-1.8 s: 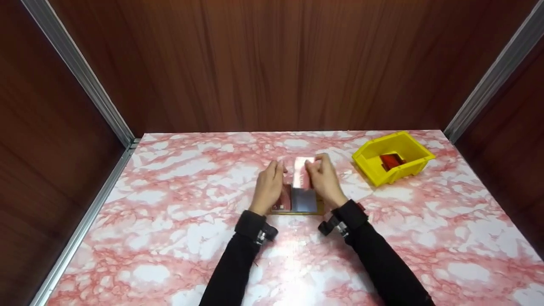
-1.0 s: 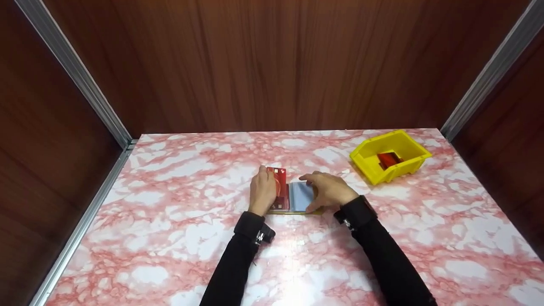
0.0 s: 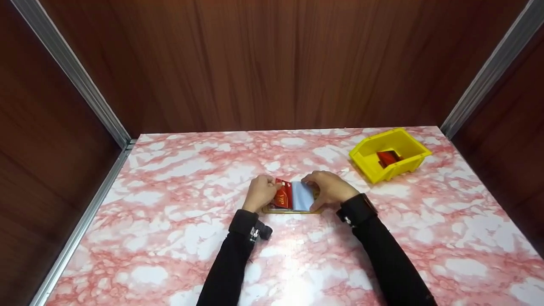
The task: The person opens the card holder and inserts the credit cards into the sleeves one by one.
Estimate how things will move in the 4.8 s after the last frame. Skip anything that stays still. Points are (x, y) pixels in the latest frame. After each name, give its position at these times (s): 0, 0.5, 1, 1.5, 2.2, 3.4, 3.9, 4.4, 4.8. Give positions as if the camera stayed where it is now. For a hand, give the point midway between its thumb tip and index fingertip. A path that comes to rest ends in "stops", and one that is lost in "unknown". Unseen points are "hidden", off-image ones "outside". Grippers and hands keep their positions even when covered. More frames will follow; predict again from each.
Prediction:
red credit card: (282, 194) (287, 193) (292, 194) (297, 195) (302, 196) (302, 193) (300, 191) (298, 190) (295, 190)
left hand: (282, 184) (287, 185) (292, 183) (295, 193) (299, 193) (294, 188) (291, 186) stops
right hand: (309, 194) (310, 194) (310, 193) (309, 193) (309, 195) (303, 188) (300, 174) (301, 172) (300, 169)

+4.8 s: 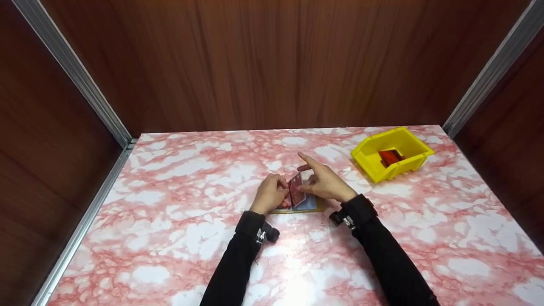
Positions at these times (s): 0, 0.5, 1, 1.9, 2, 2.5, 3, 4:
left hand: (291, 186) (290, 175) (287, 179) (283, 197) stops
right hand: (302, 168) (294, 171) (292, 182) (308, 170) (319, 155) (387, 134) (385, 157) (386, 160)

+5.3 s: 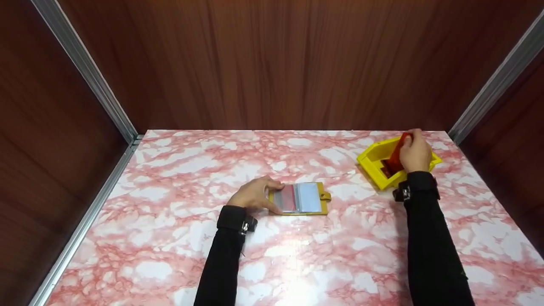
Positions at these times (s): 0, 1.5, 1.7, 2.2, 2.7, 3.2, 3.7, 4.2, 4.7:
red credit card: (400, 150) (350, 162) (341, 165) (338, 165) (332, 157) (338, 152) stops
right hand: (410, 132) (355, 146) (341, 148) (337, 148) (340, 148) (338, 153) (342, 144) stops

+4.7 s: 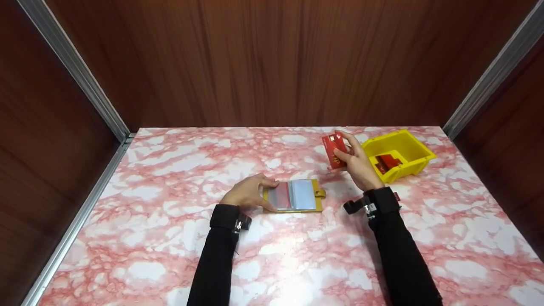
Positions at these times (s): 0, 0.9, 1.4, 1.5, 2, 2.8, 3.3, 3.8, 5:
red credit card: (335, 150) (338, 149) (343, 153) (340, 154) (308, 175) (298, 191) (295, 193) (294, 194) (286, 195)
right hand: (339, 137) (346, 135) (350, 137) (346, 139) (312, 158) (303, 178) (299, 181) (299, 182) (290, 185)

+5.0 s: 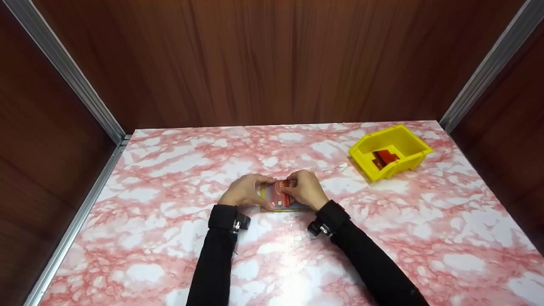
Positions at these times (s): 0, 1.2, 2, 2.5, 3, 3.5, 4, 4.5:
red credit card: hidden hidden hidden hidden hidden (373, 171) (374, 165) (377, 160)
yellow plastic bin: (390, 152) (390, 152) (390, 152) (392, 154) (389, 168) stops
right hand: (287, 183) (282, 187) (342, 141) (381, 147) (378, 171) (377, 175) (377, 174) (380, 155)

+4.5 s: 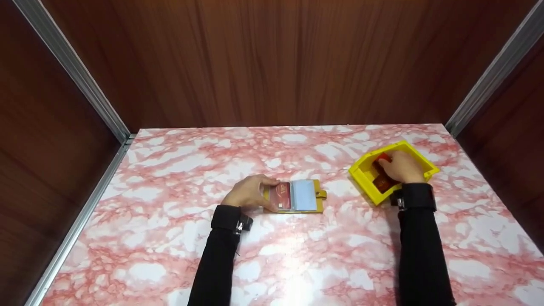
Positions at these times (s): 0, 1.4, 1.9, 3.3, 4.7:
red credit card: (382, 163) (376, 146) (334, 155) (310, 166) (283, 173)
left hand: (283, 194) (283, 194) (283, 194) (287, 161) (285, 165)
right hand: (384, 158) (378, 133) (339, 142) (315, 153) (306, 194)

